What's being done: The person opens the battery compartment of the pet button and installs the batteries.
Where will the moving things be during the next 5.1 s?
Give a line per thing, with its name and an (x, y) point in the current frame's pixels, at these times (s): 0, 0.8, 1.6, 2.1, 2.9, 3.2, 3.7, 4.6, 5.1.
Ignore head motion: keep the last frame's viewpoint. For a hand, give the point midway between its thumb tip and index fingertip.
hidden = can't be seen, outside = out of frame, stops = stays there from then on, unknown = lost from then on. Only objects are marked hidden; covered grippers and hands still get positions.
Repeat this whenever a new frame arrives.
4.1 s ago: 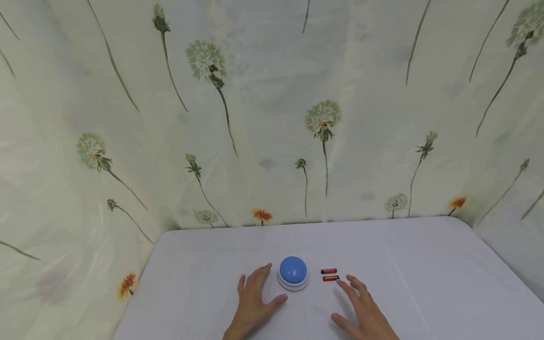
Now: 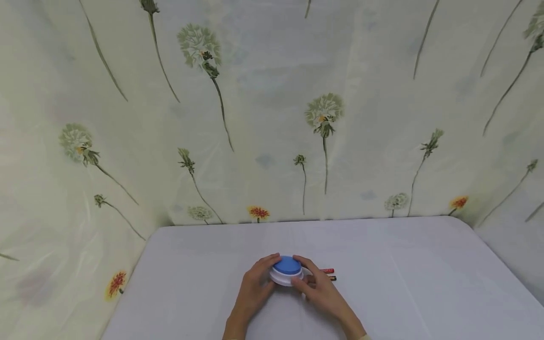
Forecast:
right hand: (302, 265) (301, 263) (301, 263) (300, 264) (300, 262) (301, 261) (299, 263) (290, 278) (290, 279)

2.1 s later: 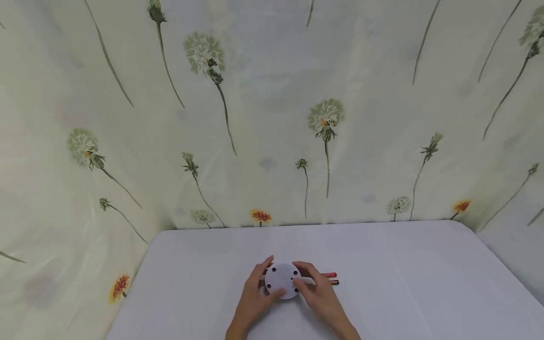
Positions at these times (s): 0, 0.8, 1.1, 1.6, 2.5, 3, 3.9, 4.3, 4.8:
right hand: (302, 268) (302, 265) (303, 265) (302, 267) (292, 282) stops

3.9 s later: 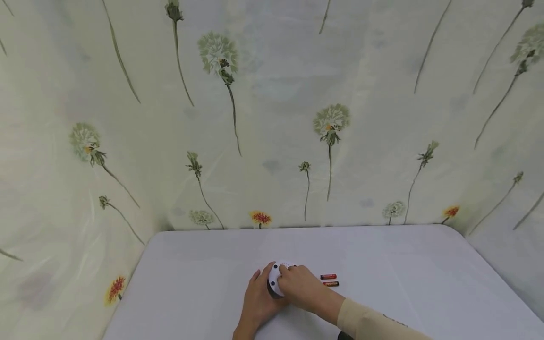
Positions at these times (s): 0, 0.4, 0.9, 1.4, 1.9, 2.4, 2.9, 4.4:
white plastic battery cover: hidden hidden (282, 284) (284, 283) (283, 283) (283, 282) (289, 286) (303, 321)
right hand: (294, 281) (293, 283) (295, 282) (296, 283) (297, 284) (298, 284) (302, 289) (317, 323)

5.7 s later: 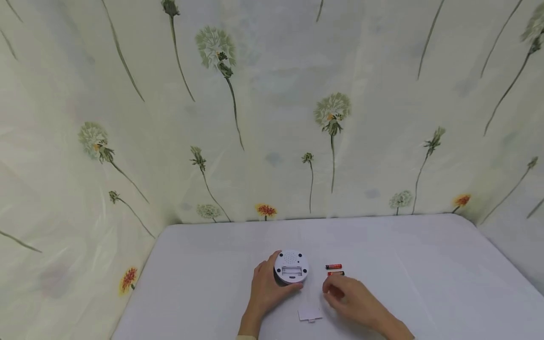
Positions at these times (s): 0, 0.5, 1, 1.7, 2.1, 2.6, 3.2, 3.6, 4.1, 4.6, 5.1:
red and black battery: (336, 274) (336, 274) (335, 272) (337, 273) (338, 271) (338, 265) (332, 266) (322, 262) (311, 261) (303, 266) (300, 268)
right hand: (333, 290) (353, 266) (350, 268) (351, 272) (352, 270) (352, 266) (346, 265) (336, 262) (325, 261) (317, 263) (314, 265)

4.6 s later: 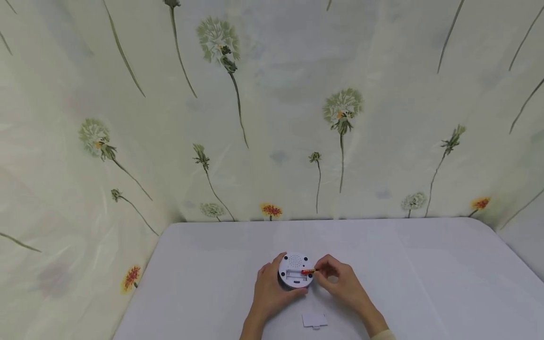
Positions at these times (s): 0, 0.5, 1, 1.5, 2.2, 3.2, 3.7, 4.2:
red and black battery: (309, 272) (306, 274) (304, 274) (300, 274) stops
right hand: (324, 268) (320, 270) (318, 270) (315, 271) (312, 271) (313, 270) (313, 270) (340, 257)

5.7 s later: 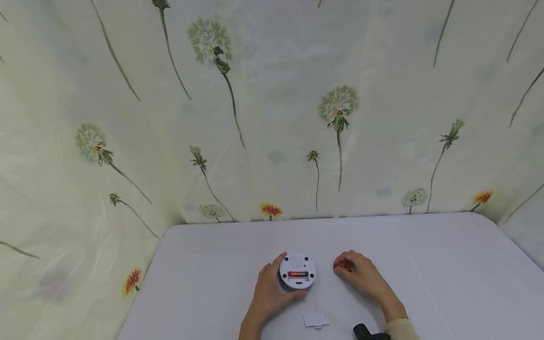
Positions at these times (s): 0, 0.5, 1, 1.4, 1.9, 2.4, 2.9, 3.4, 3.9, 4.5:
red and black battery: (342, 266) (334, 265) (327, 259) (320, 260) (308, 267) (304, 269) (299, 272) (297, 274) (296, 276) (300, 278)
right hand: (343, 264) (337, 262) (330, 259) (324, 259) (312, 266) (308, 268) (305, 271) (302, 273) (300, 269) (299, 256)

